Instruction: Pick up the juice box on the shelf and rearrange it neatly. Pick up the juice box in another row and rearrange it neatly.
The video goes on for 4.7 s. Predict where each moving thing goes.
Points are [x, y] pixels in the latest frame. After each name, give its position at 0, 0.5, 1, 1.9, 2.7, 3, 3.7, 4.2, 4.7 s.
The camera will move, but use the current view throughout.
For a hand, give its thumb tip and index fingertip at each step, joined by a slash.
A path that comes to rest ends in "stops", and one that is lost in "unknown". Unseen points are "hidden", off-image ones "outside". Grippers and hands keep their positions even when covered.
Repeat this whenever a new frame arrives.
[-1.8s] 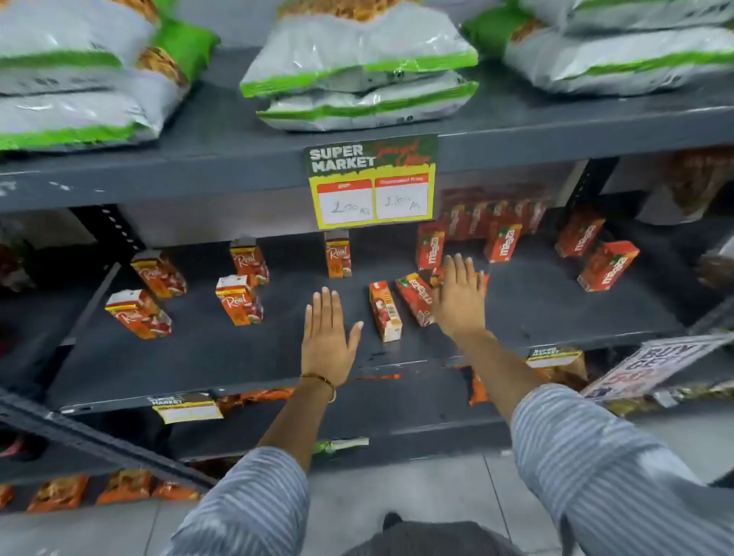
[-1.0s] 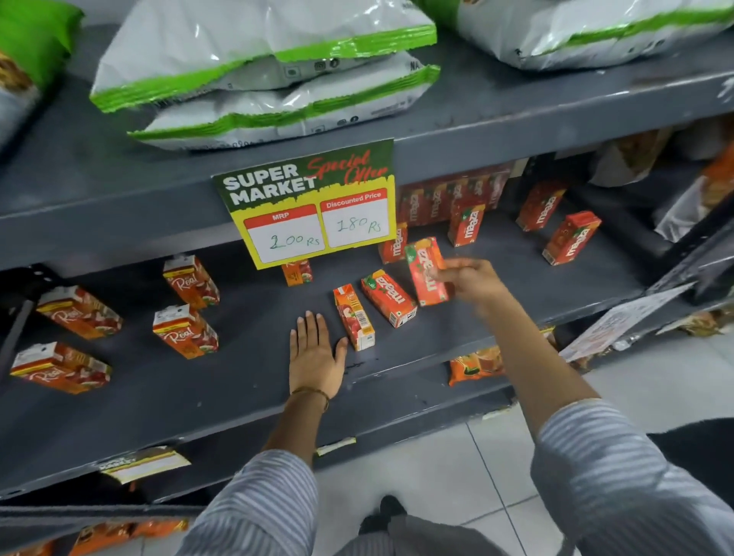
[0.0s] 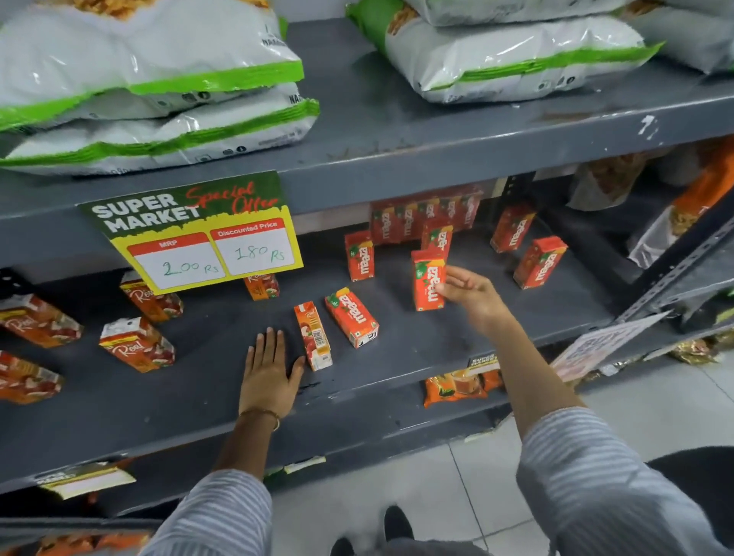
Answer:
red Maaza juice box: [429, 281] [451, 276] stops
red Maaza juice box: [352, 316] [352, 316] [352, 316] [350, 321] [379, 290] stops
orange Real juice box: [313, 335] [313, 335] [313, 335] [313, 335] [313, 335] [313, 335] [315, 334] [272, 331] [195, 323]
left hand: [300, 355]/[277, 328] [301, 357]/[275, 329] [299, 355]/[276, 328] [302, 354]/[276, 329] [299, 356]/[277, 329] [299, 355]/[276, 328] [280, 371]/[262, 341] [216, 395]/[203, 362] [208, 398]/[205, 364]
right hand: [428, 290]/[430, 272] [458, 288]/[457, 271] [367, 315]/[381, 320] [357, 320]/[360, 327] [388, 311]/[381, 299] [390, 310]/[390, 292] [318, 326]/[340, 329] [264, 334]/[271, 333] [173, 340]/[197, 313]

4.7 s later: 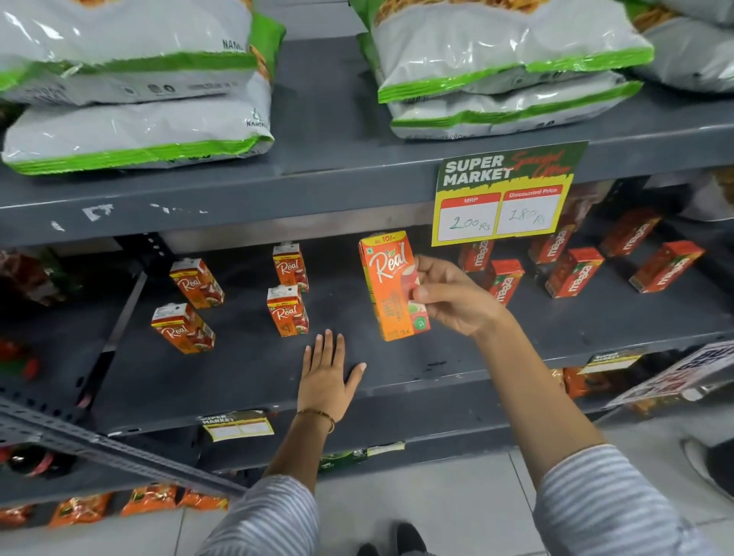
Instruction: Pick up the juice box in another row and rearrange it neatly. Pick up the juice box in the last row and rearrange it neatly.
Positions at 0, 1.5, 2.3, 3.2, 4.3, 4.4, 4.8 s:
left hand: [362, 361]/[338, 334] [313, 324]/[281, 330] [312, 323]/[282, 329] [244, 343]/[189, 350] [251, 353]/[204, 358] [299, 358]/[255, 353] [487, 331]/[445, 306]
right hand: [413, 292]/[395, 277] [374, 313]/[397, 303] [373, 311]/[397, 304] [369, 317]/[398, 303] [410, 330]/[429, 314] [445, 333]/[458, 322] [556, 323]/[568, 320]

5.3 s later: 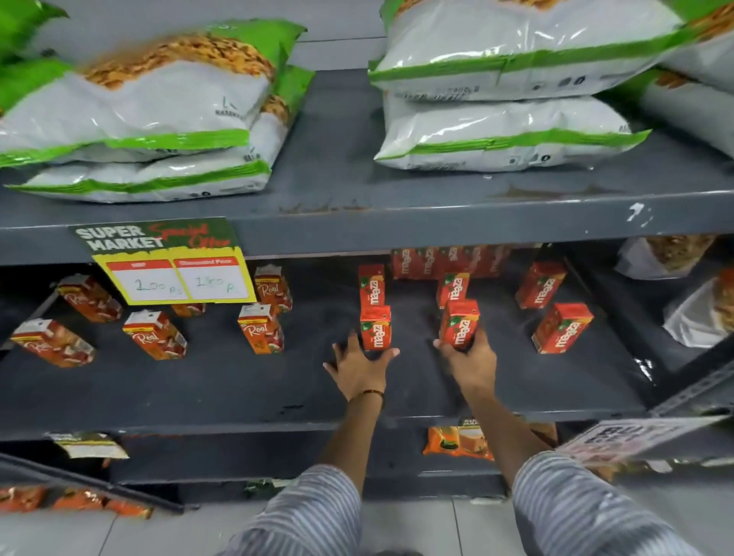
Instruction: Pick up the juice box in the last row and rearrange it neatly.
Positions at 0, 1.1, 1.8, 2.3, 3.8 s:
left hand: [398, 348]/[354, 332] [392, 339]/[361, 335] [393, 341]/[362, 337] [393, 339]/[361, 334] [383, 358]/[344, 337]
right hand: [435, 339]/[461, 330] [441, 334]/[464, 332] [441, 337]/[466, 333] [441, 336]/[466, 333] [497, 364]/[508, 359]

